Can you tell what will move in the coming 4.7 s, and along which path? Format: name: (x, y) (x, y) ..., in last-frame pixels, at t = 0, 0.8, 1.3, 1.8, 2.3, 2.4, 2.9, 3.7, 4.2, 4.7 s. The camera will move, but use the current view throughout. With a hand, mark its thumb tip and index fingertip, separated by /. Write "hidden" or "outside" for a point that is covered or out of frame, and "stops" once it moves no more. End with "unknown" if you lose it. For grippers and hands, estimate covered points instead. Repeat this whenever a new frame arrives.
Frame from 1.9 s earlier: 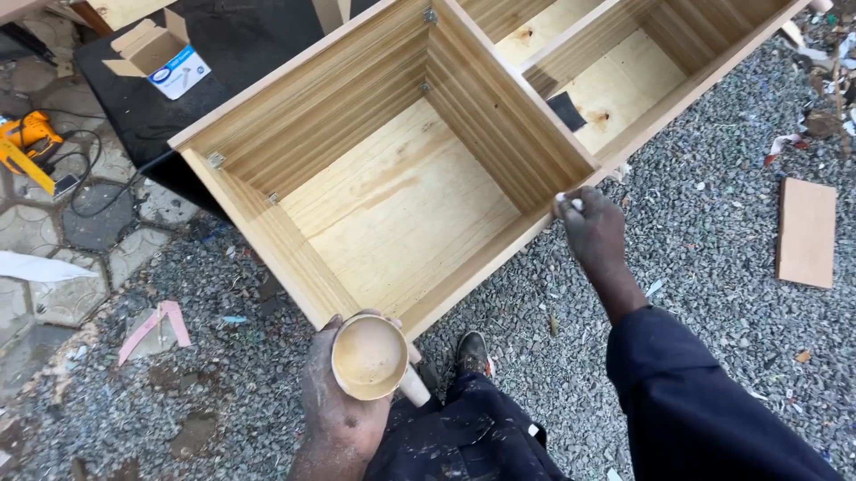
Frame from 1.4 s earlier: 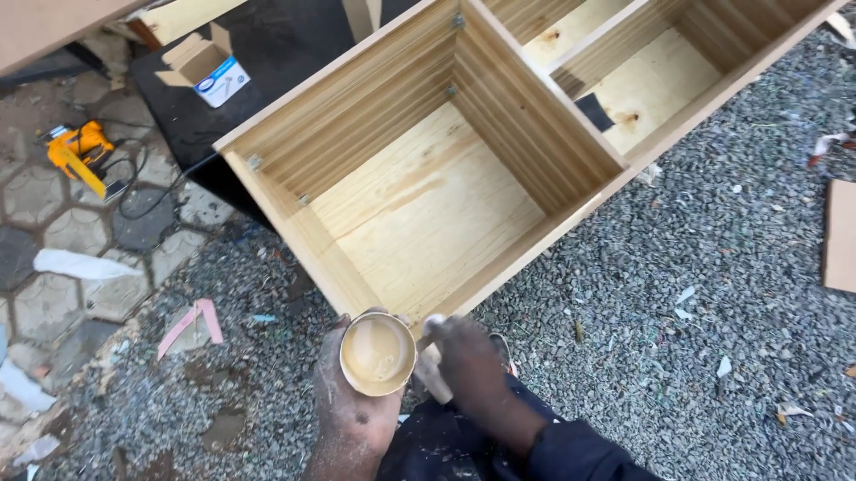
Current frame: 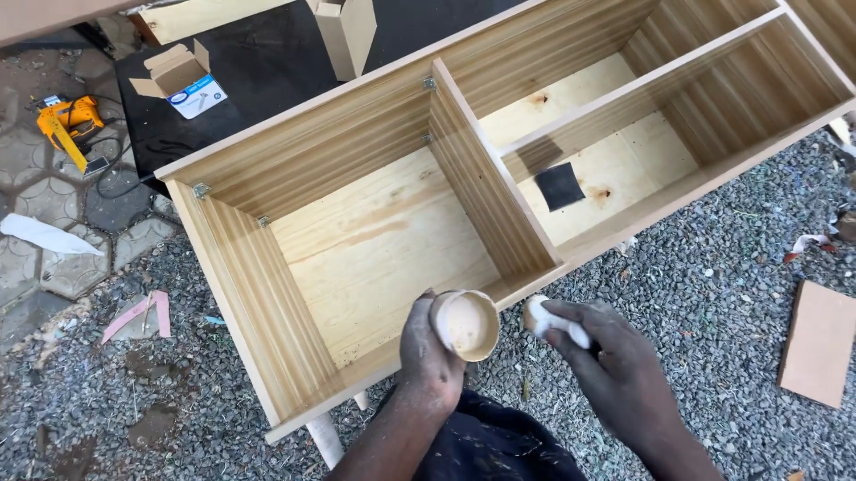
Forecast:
small cup of tan paste: (465, 325) (478, 346) (487, 358) (454, 345) (403, 341) (400, 342) (387, 336) (366, 346) (319, 362) (303, 362)
white cloth applicator pad: (550, 321) (506, 363) (529, 403) (553, 330) (451, 350) (518, 320) (507, 321) (490, 322) (454, 295) (582, 260)
left hand: (429, 296)/(458, 296) (441, 307)/(463, 313) (445, 326)/(467, 329) (415, 320)/(434, 322) (371, 319)/(373, 315) (368, 320)/(368, 317) (355, 309)/(360, 311) (337, 320)/(332, 322) (286, 343)/(276, 364) (270, 343)/(269, 347)
right hand: (551, 343)/(545, 307) (515, 358)/(497, 357) (549, 397)/(526, 392) (569, 336)/(554, 321) (448, 359)/(452, 339) (520, 325)/(505, 318) (377, 405)/(385, 397) (503, 332)/(476, 327) (453, 313)/(465, 316) (573, 257)/(584, 257)

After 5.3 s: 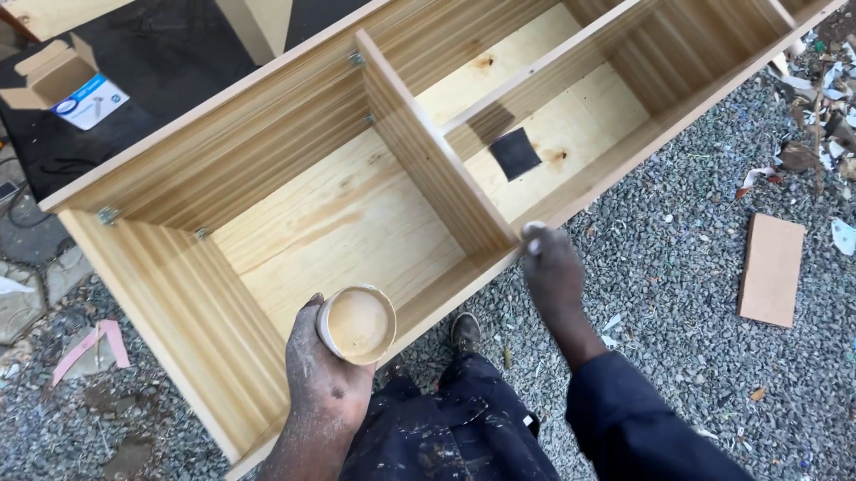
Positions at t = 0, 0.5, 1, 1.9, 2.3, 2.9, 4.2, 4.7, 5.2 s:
small cup of tan paste: (357, 325) (426, 279) (431, 307) outside outside outside (290, 474) (299, 455) (288, 460)
white cloth applicator pad: (534, 237) (558, 220) (492, 286) (286, 421) outside outside outside (313, 465) outside
left hand: (324, 302)/(317, 302) (389, 258)/(388, 262) (393, 289)/(394, 295) outside outside outside outside/(257, 468) (253, 480)/(275, 451) outside/(254, 459)
right hand: (530, 243)/(529, 238) (564, 233)/(548, 230) (499, 290)/(475, 289) (284, 430)/(286, 413) outside outside outside (315, 451)/(313, 446) (315, 478)/outside

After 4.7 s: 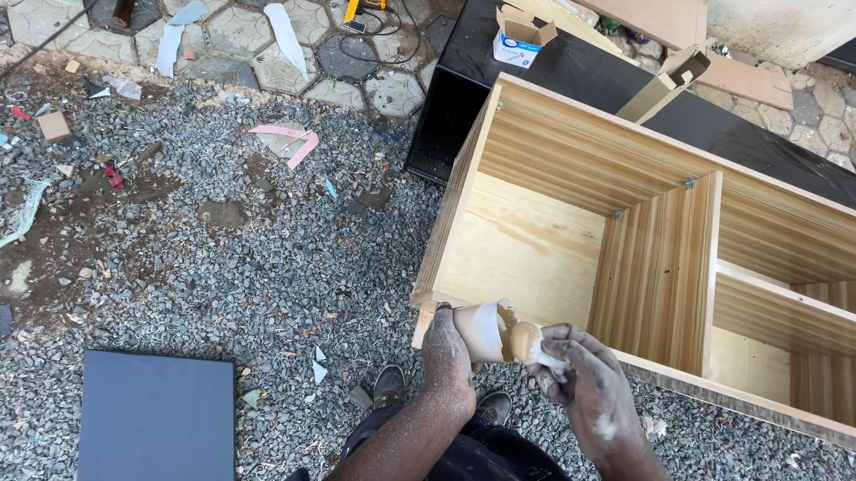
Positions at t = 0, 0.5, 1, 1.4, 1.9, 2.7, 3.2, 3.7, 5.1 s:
small cup of tan paste: (484, 333) (480, 327) (436, 331) (392, 344) (414, 341) (384, 357) (456, 347) (495, 357) (623, 373)
white cloth applicator pad: (532, 346) (526, 369) (548, 337) (434, 297) (640, 360) (476, 315) (722, 390) (586, 356) (670, 387)
left hand: (445, 312)/(465, 313) (438, 305)/(453, 303) (405, 318)/(419, 315) (361, 330)/(373, 328) (394, 321)/(404, 317) (357, 339)/(367, 336) (441, 318)/(447, 315) (510, 366)/(498, 336) (616, 338)/(613, 338)
right hand: (554, 339)/(543, 336) (555, 353)/(537, 355) (558, 344)/(546, 340) (435, 302)/(433, 293) (637, 361)/(642, 361) (464, 312)/(474, 312) (719, 391)/(728, 387) (583, 364)/(581, 349) (676, 395)/(652, 383)

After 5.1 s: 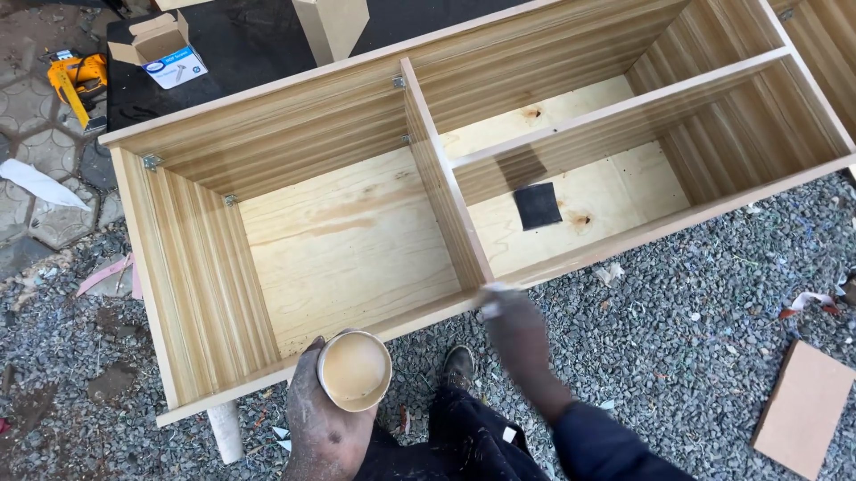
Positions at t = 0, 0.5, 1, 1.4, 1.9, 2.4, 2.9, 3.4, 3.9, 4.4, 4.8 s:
small cup of tan paste: (354, 370) (394, 365) (424, 350) (430, 353) (456, 343) (478, 336) (486, 325) (467, 303) (459, 265) (514, 230) (513, 256)
white cloth applicator pad: (491, 298) (467, 330) (542, 274) (603, 246) (545, 334) (497, 351) (536, 333) (514, 330) (497, 278) (555, 215) (545, 221)
left hand: (325, 344)/(325, 344) (361, 338)/(363, 335) (395, 321)/(391, 320) (398, 324)/(398, 318) (411, 323)/(433, 316) (425, 313)/(454, 308) (433, 304)/(462, 303) (415, 290)/(446, 294) (403, 245)/(431, 248) (462, 241)/(485, 229) (472, 288)/(484, 272)
right hand: (497, 303)/(475, 305) (466, 338)/(467, 330) (537, 276)/(535, 271) (600, 242)/(602, 254) (558, 350)/(535, 319) (514, 358)/(482, 343) (547, 319)/(536, 329) (521, 334)/(510, 321) (500, 264)/(485, 271) (551, 196)/(542, 214) (568, 225)/(549, 211)

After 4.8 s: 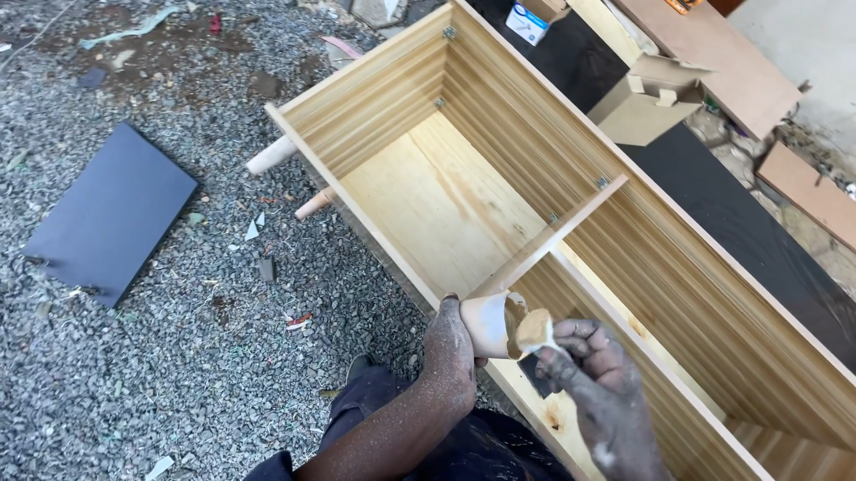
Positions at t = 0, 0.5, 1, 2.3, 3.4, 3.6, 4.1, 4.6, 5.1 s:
small cup of tan paste: (492, 326) (496, 322) (519, 328) (495, 345) (451, 359) (436, 357) (414, 342) (412, 346) (440, 339)
white cloth applicator pad: (538, 333) (538, 346) (547, 339) (517, 353) (496, 410) (523, 371) (499, 319) (485, 333) (555, 257)
left hand: (449, 298)/(467, 307) (454, 291)/(474, 300) (482, 295)/(505, 299) (454, 303)/(482, 317) (411, 318)/(437, 331) (395, 318)/(429, 332) (375, 313)/(395, 319) (376, 321)/(388, 327) (406, 311)/(412, 313)
right hand: (544, 354)/(548, 334) (531, 358)/(520, 333) (560, 352)/(530, 323) (505, 376)/(503, 338) (502, 392)/(493, 384) (541, 371)/(523, 353) (495, 331)/(495, 310) (505, 338)/(475, 329) (561, 260)/(553, 252)

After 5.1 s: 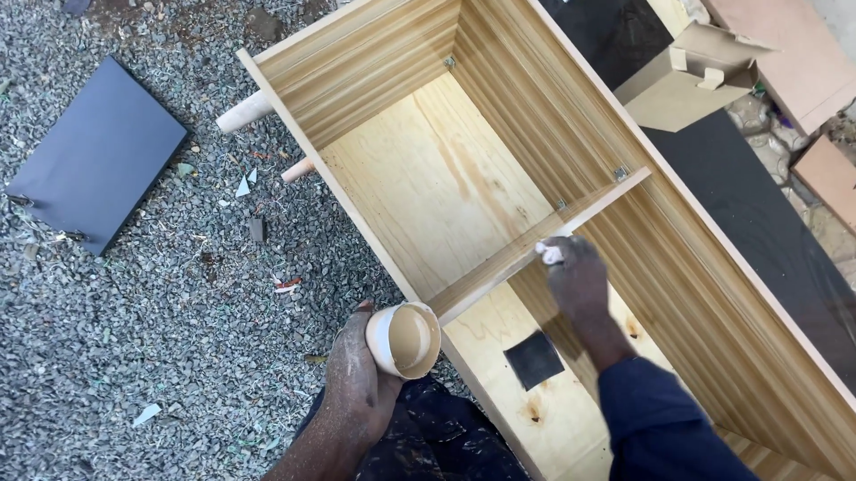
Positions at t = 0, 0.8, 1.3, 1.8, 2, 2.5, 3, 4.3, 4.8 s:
small cup of tan paste: (404, 341) (404, 337) (391, 332) (384, 326) (387, 324) (390, 321) (401, 315) (462, 213) (441, 226)
white cloth applicator pad: (548, 253) (466, 326) (469, 301) (435, 320) (507, 278) (571, 223) (570, 222) (529, 267) (624, 196)
left hand: (369, 307)/(376, 309) (371, 305)/(376, 302) (354, 298)/(368, 307) (352, 299)/(359, 295) (351, 291)/(360, 296) (359, 284)/(364, 282) (374, 274)/(385, 279) (458, 173)/(468, 186) unknown
right hand: (554, 256)/(548, 247) (474, 324)/(468, 318) (476, 305)/(464, 301) (451, 322)/(438, 325) (513, 288)/(501, 277) (577, 223)/(562, 221) (579, 226)/(569, 220) (542, 293)/(531, 261) (616, 198)/(616, 198)

